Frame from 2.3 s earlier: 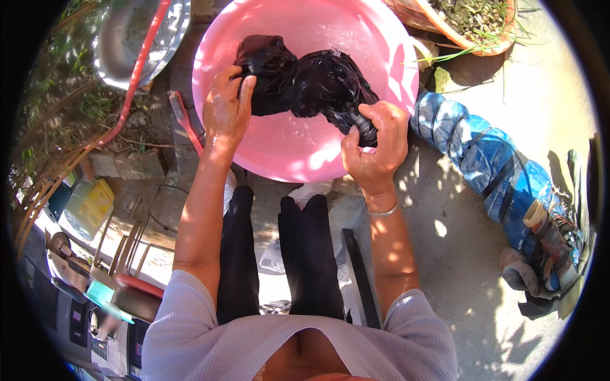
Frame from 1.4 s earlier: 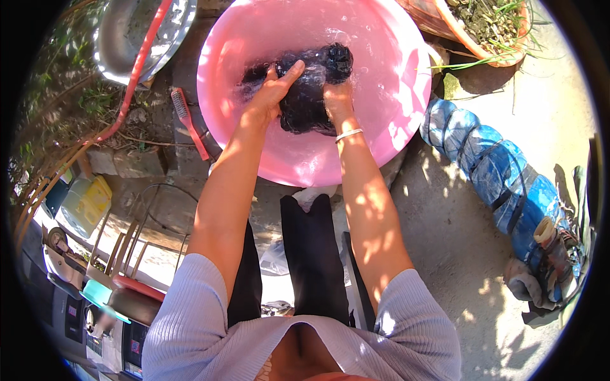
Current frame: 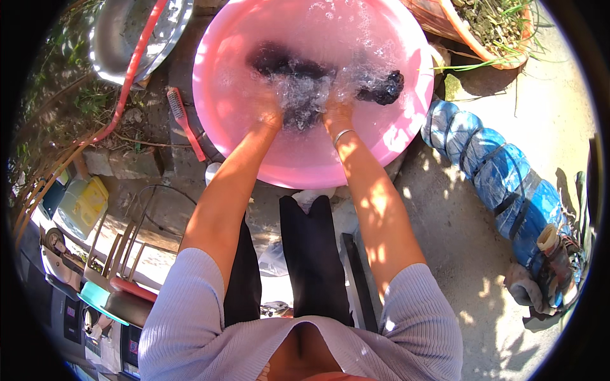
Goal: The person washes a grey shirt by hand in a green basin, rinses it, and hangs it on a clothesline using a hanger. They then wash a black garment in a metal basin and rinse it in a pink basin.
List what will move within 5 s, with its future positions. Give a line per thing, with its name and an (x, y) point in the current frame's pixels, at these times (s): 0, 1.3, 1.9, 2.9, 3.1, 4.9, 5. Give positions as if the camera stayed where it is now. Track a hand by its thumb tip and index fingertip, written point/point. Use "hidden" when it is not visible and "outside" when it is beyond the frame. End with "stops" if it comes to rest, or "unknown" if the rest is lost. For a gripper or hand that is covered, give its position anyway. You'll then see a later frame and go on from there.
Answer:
black garment: (307, 88) (308, 96) (318, 86) (301, 76) (299, 84) hidden hidden
left hand: (286, 87)/(274, 68) (321, 142)/(322, 133) (287, 66)/(273, 67) (271, 92)/(291, 70) (262, 103)/(275, 81) unknown
right hand: (329, 94)/(329, 76) (327, 86)/(352, 79) (360, 99)/(364, 88) (330, 106)/(323, 83) (334, 110)/(331, 95) unknown

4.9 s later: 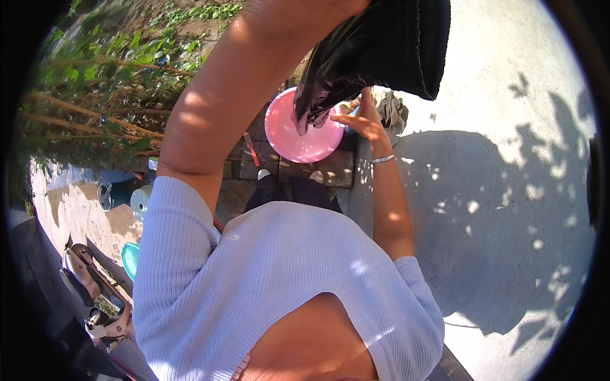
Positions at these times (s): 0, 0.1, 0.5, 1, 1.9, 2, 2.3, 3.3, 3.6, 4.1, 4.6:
black garment: (367, 52) (375, 51) (281, 69) (298, 101) (313, 108) (312, 108) (312, 100) (316, 77) (311, 60) (310, 55) (326, 84)
right hand: (337, 111)/(359, 75) (312, 110)/(332, 79) (327, 79)/(328, 77) (301, 86)/(312, 78) (333, 125)/(345, 95) (330, 126)/(343, 95) (337, 114)/(348, 91) (332, 73)/(327, 50) (327, 49)/(321, 31) (317, 55)/outside (305, 43)/(320, 24)

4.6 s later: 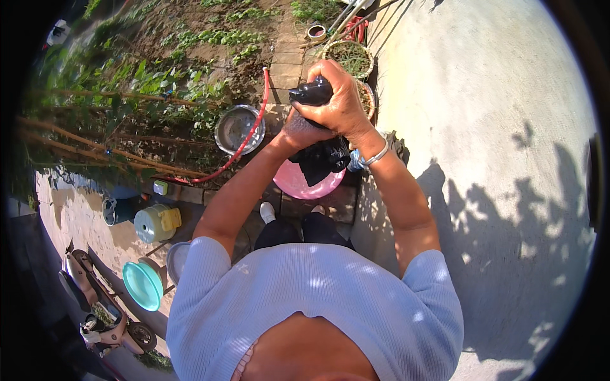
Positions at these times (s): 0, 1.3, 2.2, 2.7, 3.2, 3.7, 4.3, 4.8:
black garment: (319, 145) (321, 124) (370, 135) (316, 117) (185, 247) (142, 318) (137, 295) (147, 282)
left hand: (337, 134)/(335, 102) (295, 113)/(310, 111) (343, 143)/(336, 117) (308, 155)/(285, 122) (181, 269)/(182, 271) (145, 331)/(145, 324) (137, 305)/(133, 300) (142, 283)/(150, 288)
right hand: (298, 102)/(313, 82) (348, 137)/(347, 111) (369, 117)/(354, 111) (320, 119)/(307, 120) (180, 226)/(177, 223) (129, 303)/(128, 302) (135, 283)/(135, 281) (150, 288)/(142, 273)

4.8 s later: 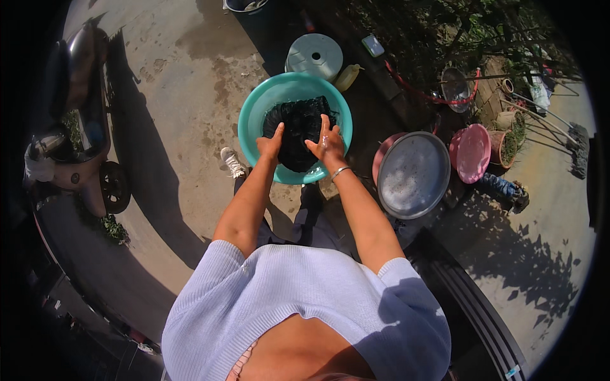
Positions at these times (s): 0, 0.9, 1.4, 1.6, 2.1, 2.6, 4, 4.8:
black garment: (299, 130) (299, 130) (298, 128) (301, 136) (304, 154) (299, 129) stops
left hand: (281, 123)/(267, 138) (283, 128)/(282, 125) (275, 118)/(275, 119) (277, 120)/(282, 123) (279, 110)/(287, 116) (268, 121)/(285, 124) (300, 135)/(302, 138) (270, 99)/(271, 102)
right hand: (309, 143)/(325, 115) (317, 145)/(334, 126) (321, 145)/(315, 141) (330, 153)/(325, 149) (318, 220)/(318, 225) (282, 157)/(297, 126) (312, 138)/(316, 126) (334, 141)/(338, 135)

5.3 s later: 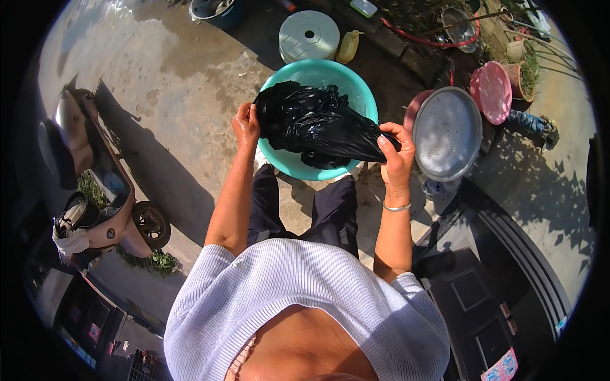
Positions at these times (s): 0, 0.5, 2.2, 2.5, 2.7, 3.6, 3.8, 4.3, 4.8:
black garment: (315, 124) (311, 111) (312, 114) (313, 119) (310, 123) (318, 116) (319, 122) (309, 116) (309, 111)
left hand: (253, 105)/(252, 105) (303, 138)/(296, 111) (281, 118)/(289, 116) (301, 116)/(289, 119) (293, 118)/(282, 117) (324, 149)/(314, 137) (314, 141)/(307, 125) (292, 133)/(283, 128) (302, 133)/(301, 121)
right hand: (380, 139)/(380, 128) (310, 144)/(316, 114) (333, 132)/(341, 107) (326, 133)/(329, 124) (323, 137)/(330, 126) (334, 149)/(336, 142) (347, 162)/(353, 157) (343, 149)/(342, 134) (328, 133)/(325, 123)

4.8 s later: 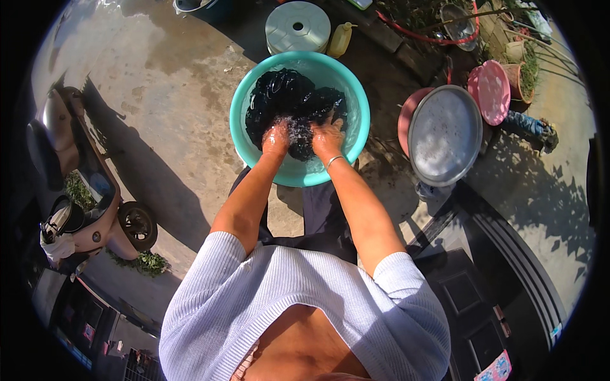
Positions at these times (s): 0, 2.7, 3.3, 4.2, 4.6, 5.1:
black garment: (295, 110) (378, 119) (270, 148) (323, 167) (304, 184) (309, 170)
right hand: (316, 133)/(312, 122) (310, 169)/(386, 127) (241, 237)/(280, 97) (428, 206)/(450, 185) (361, 162)/(345, 144) (377, 174)/(366, 148)

